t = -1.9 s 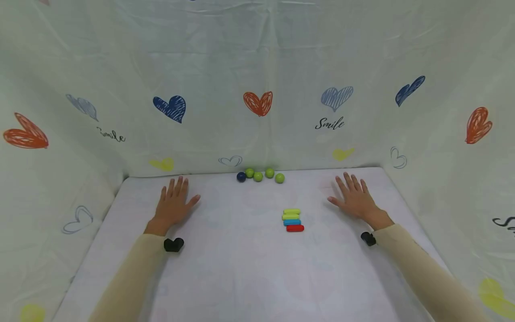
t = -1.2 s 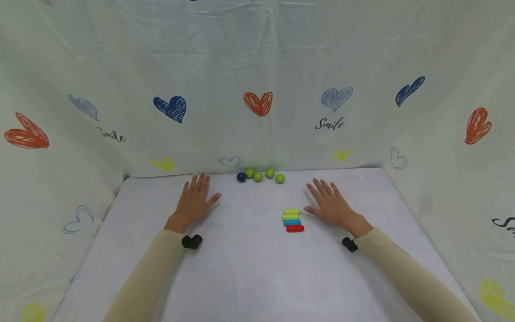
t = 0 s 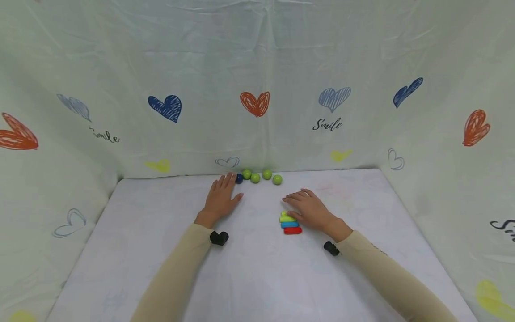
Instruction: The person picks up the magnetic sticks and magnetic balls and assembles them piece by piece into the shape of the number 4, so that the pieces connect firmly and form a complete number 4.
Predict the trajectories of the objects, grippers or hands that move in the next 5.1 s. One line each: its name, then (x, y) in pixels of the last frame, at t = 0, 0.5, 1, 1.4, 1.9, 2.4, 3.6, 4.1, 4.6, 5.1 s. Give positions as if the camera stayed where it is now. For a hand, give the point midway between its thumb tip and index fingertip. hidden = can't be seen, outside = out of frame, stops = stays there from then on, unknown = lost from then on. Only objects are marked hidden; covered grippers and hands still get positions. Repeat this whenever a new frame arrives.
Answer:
dark blue magnetic ball: (239, 179) (239, 179) (241, 183) (240, 192) (241, 206) (245, 213) (242, 216) (238, 215) stops
yellow-green magnetic stick: (286, 214) (286, 212) (287, 210) (285, 210) (274, 210) (262, 212) (256, 215) (252, 214) stops
right hand: (283, 208) (283, 212) (284, 212) (283, 211) (271, 213) (259, 215) (258, 207) (273, 188) (275, 184) (275, 191)

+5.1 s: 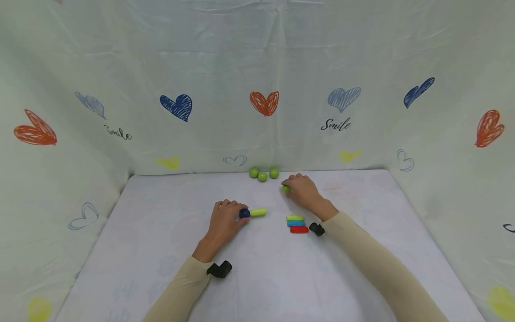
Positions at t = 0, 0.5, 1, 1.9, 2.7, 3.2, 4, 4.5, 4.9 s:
yellow-green magnetic stick: (258, 213) (259, 214) (260, 214) (256, 219) (250, 220) stops
green magnetic ball: (286, 188) (281, 201) (277, 209) (269, 222) (257, 231) (253, 233) stops
left hand: (245, 215) (245, 216) (247, 217) (244, 217) (242, 211) (244, 210) (248, 230) (251, 236) (250, 236)
right hand: (283, 191) (277, 205) (272, 212) (263, 226) (254, 234) (251, 235) (269, 226) (290, 220) (291, 219)

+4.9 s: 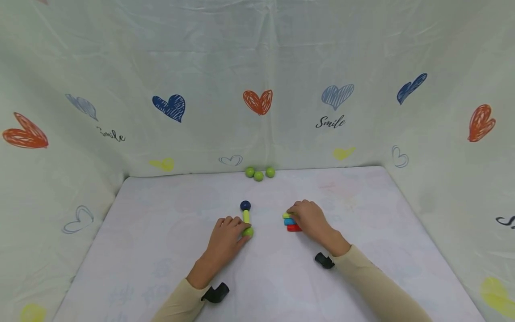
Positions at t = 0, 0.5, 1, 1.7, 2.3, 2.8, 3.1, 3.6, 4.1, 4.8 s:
yellow-green magnetic stick: (288, 216) (287, 214) (270, 222) (261, 231) stops
right hand: (287, 218) (285, 216) (269, 224) (259, 234) (257, 234) (257, 233) (260, 228) (274, 216) (278, 195) (271, 178)

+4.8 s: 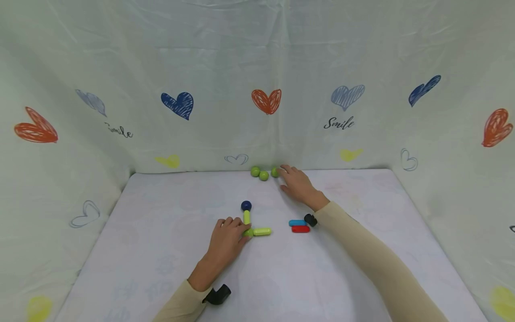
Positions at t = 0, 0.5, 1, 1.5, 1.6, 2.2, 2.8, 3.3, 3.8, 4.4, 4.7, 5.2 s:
green magnetic ball: (275, 172) (275, 172) (278, 175) (281, 195) (280, 202) (278, 227) (275, 232) stops
light blue magnetic stick: (298, 223) (298, 223) (298, 223) (298, 223) (298, 223) (298, 223) (298, 223) (298, 223) (298, 223) (294, 220) (290, 214) (280, 215)
right hand: (277, 178) (275, 176) (276, 180) (276, 198) (276, 205) (274, 230) (270, 235) (272, 232) (289, 220) (288, 222) (284, 216) (276, 211)

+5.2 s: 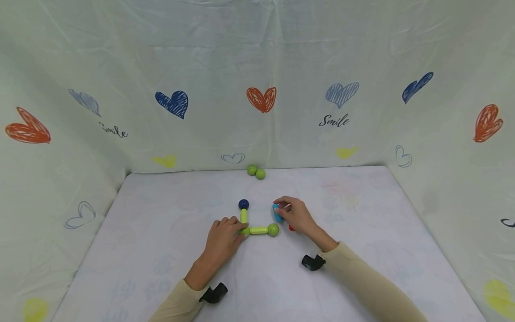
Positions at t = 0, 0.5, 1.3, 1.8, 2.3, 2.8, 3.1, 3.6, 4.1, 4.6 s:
left hand: (243, 235) (243, 235) (243, 235) (243, 235) (244, 234) (266, 232) (272, 233) stops
right hand: (272, 209) (270, 209) (269, 212) (270, 212) (274, 212) (275, 196) (271, 185) (268, 179) (264, 173) (258, 172)

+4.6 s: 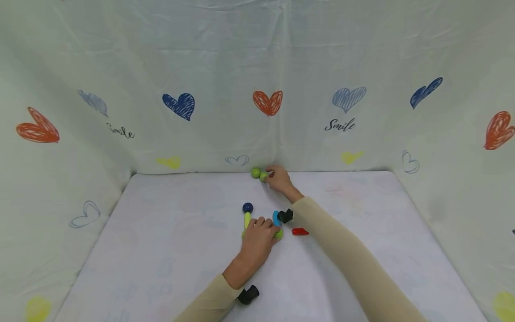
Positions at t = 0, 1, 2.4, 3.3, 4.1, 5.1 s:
green magnetic ball: (265, 176) (270, 184) (277, 205) stops
red magnetic stick: (300, 232) (300, 232) (300, 232) (300, 232) (304, 234) (287, 249)
right hand: (262, 175) (268, 183) (274, 204) (277, 209) (300, 238) (281, 249)

